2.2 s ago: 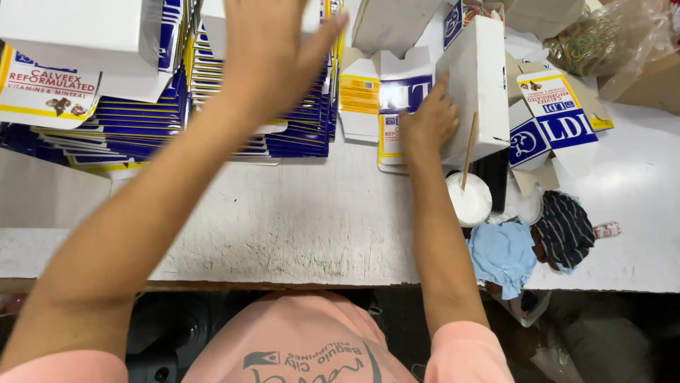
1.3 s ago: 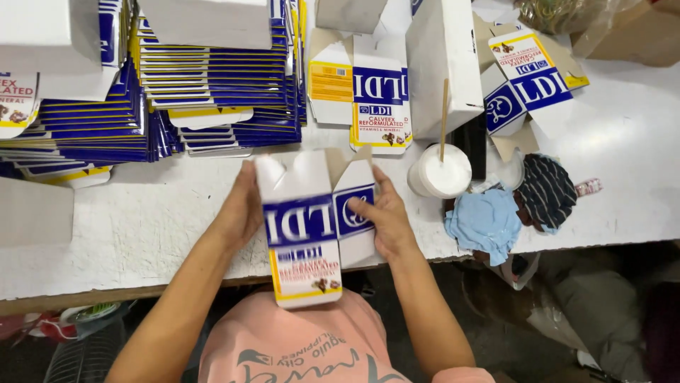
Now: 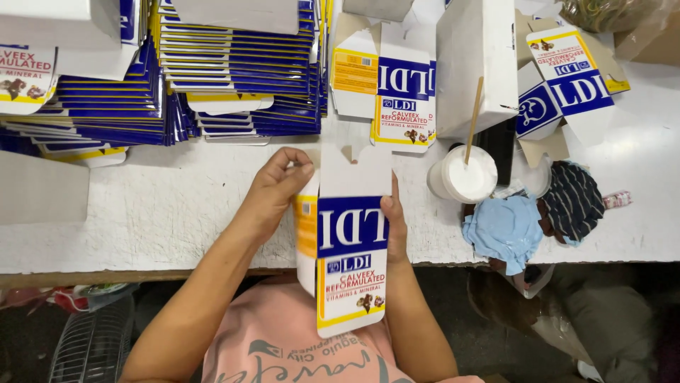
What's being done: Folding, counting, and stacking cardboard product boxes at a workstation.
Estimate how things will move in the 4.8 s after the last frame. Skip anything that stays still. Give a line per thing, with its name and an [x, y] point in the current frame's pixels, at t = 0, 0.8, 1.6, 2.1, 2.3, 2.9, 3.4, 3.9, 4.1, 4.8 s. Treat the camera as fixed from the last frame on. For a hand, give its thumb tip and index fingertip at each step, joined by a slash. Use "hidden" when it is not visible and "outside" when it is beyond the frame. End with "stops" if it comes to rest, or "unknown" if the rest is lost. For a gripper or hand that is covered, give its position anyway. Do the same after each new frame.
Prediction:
blue, white and yellow LDI carton: [345, 234] [324, 206] [330, 212] [331, 214] [330, 214] [323, 211] [331, 228] [318, 226] [320, 224] [323, 223]
left hand: [310, 171]/[314, 172] [306, 198]/[290, 150] [331, 213]/[308, 167] [329, 214]/[307, 172] [329, 215]/[305, 173] [328, 213]/[299, 172] [320, 201]/[310, 180] [305, 190]/[298, 187] [324, 212]/[307, 167] [338, 216]/[339, 184]
right hand: [384, 199]/[374, 158] [368, 195]/[409, 148] [441, 191]/[468, 173] [465, 198]/[463, 179] [402, 192]/[397, 172] [341, 189]/[329, 167] [392, 193]/[413, 168] [366, 187]/[374, 160] [361, 182]/[378, 151] [417, 135]/[436, 97]

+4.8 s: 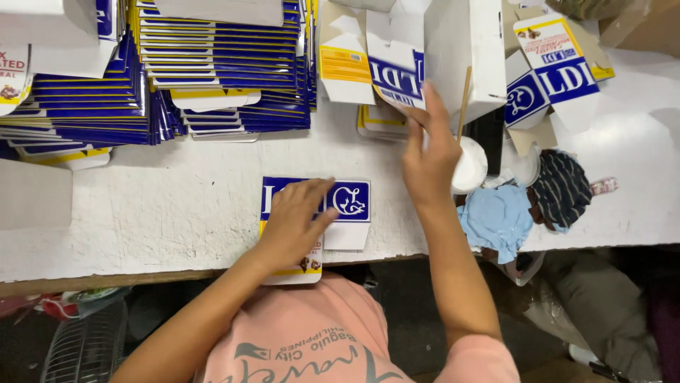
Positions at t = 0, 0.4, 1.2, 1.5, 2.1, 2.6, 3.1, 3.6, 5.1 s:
blue, white and yellow LDI carton: [317, 220] [316, 159] stops
blue, white and yellow LDI carton: [380, 69] [349, 218] [309, 224] [316, 237] [325, 216] [321, 213] [328, 211] [331, 206] [308, 206]
left hand: [331, 213]/[332, 181] [303, 187]/[309, 178] [291, 202]/[284, 169] [278, 191]/[300, 201] [333, 224]/[292, 166] [329, 227]/[298, 168] [329, 224]/[294, 171] [326, 220]/[294, 171] [323, 219]/[286, 171]
right hand: [409, 129]/[427, 90] [396, 219]/[431, 170] [342, 173]/[377, 139] [358, 180]/[339, 162] [379, 188]/[411, 152] [363, 200]/[404, 159] [435, 188]/[461, 163] [439, 183]/[462, 163] [349, 190]/[349, 161]

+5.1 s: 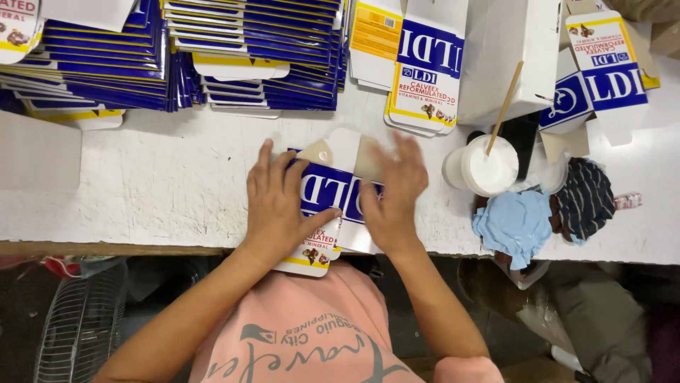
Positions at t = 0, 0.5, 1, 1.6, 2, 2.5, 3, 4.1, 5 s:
blue, white and yellow LDI carton: [329, 202] [349, 228] [338, 209] [342, 211] [299, 243] [299, 243] [299, 243] hidden hidden
blue, white and yellow LDI carton: [412, 55] [412, 55] [412, 55] [414, 63] [379, 222] [363, 234] [348, 214] [327, 196] [328, 198]
left hand: [336, 212]/[303, 157] [322, 185]/[324, 179] [333, 181]/[344, 161] [335, 189]/[342, 158] [335, 184]/[332, 159] [324, 172]/[323, 162] [321, 177]/[311, 134] [329, 198]/[302, 149] [334, 210]/[293, 156]
right hand: [367, 184]/[372, 153] [397, 182]/[410, 153] [376, 160]/[387, 128] [413, 142]/[475, 108] [416, 220]/[457, 166] [396, 247]/[386, 147] [370, 203]/[398, 134] [390, 161]/[410, 132] [332, 183]/[323, 149]

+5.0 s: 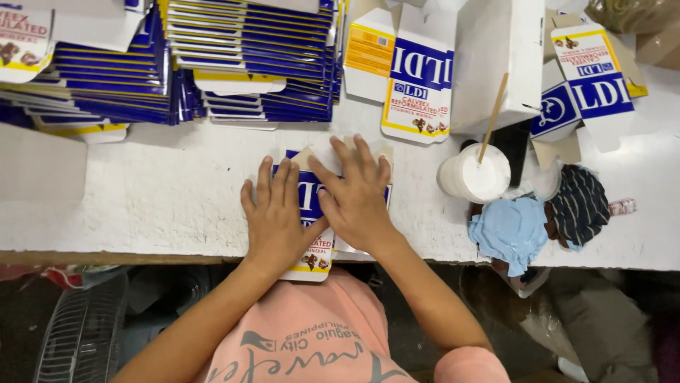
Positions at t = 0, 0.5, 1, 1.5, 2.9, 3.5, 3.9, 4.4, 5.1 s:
blue, white and yellow LDI carton: [324, 207] [328, 222] [332, 226] [317, 219] [297, 221] [277, 259] [277, 259] hidden hidden
blue, white and yellow LDI carton: [402, 72] [402, 72] [402, 72] [402, 72] [351, 161] [356, 238] [349, 249] [310, 239] [311, 222]
left hand: [330, 219]/[290, 168] [319, 198]/[303, 175] [314, 194]/[314, 176] [299, 170]/[293, 156] [284, 165]/[312, 153] [329, 195]/[318, 161] [330, 212]/[309, 169] [300, 197]/[304, 179] [330, 226]/[288, 169]
right hand: [328, 193]/[318, 161] [396, 183]/[417, 157] [388, 178]/[409, 153] [364, 172]/[362, 142] [404, 233]/[408, 201] [406, 225]/[391, 159] [383, 241]/[372, 159] [354, 208]/[368, 179] [365, 208]/[414, 160]

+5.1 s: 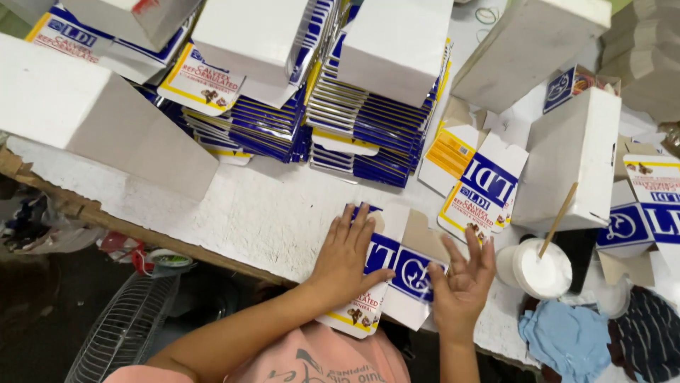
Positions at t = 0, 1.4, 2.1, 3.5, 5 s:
blue, white and yellow LDI carton: [382, 266] [392, 257] [388, 257] [396, 272] [350, 286]
blue, white and yellow LDI carton: [476, 176] [476, 176] [476, 176] [476, 176] [427, 262]
left hand: [392, 278]/[368, 218] [393, 273]/[369, 213] [391, 273]/[366, 216] [381, 241]/[386, 237] [401, 257]/[390, 211]
right hand: [429, 269]/[482, 237] [536, 281]/[549, 266] [435, 247]/[431, 225] [453, 244]/[480, 224] [461, 278]/[479, 220]

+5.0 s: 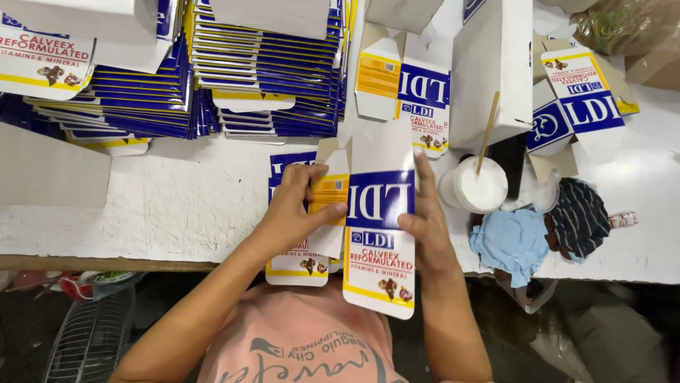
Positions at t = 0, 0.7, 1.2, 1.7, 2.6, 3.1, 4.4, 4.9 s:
blue, white and yellow LDI carton: [370, 211] [319, 201] [321, 207] [324, 212] [319, 209] [332, 223] [315, 219] [291, 251]
blue, white and yellow LDI carton: [409, 87] [409, 87] [409, 87] [409, 87] [409, 87] [409, 87] [404, 92] [367, 214]
left hand: [343, 212]/[323, 165] [302, 190]/[294, 157] [308, 191]/[284, 156] [339, 221]/[294, 161] [332, 221]/[288, 171] [316, 191]/[315, 173] [329, 212]/[339, 187] [338, 202]/[314, 151]
right hand: [401, 222]/[413, 155] [343, 185]/[395, 134] [366, 167]/[377, 143] [369, 192]/[412, 152] [322, 189]/[309, 166] [390, 180]/[411, 154] [399, 118]/[464, 79] [405, 219]/[455, 157]

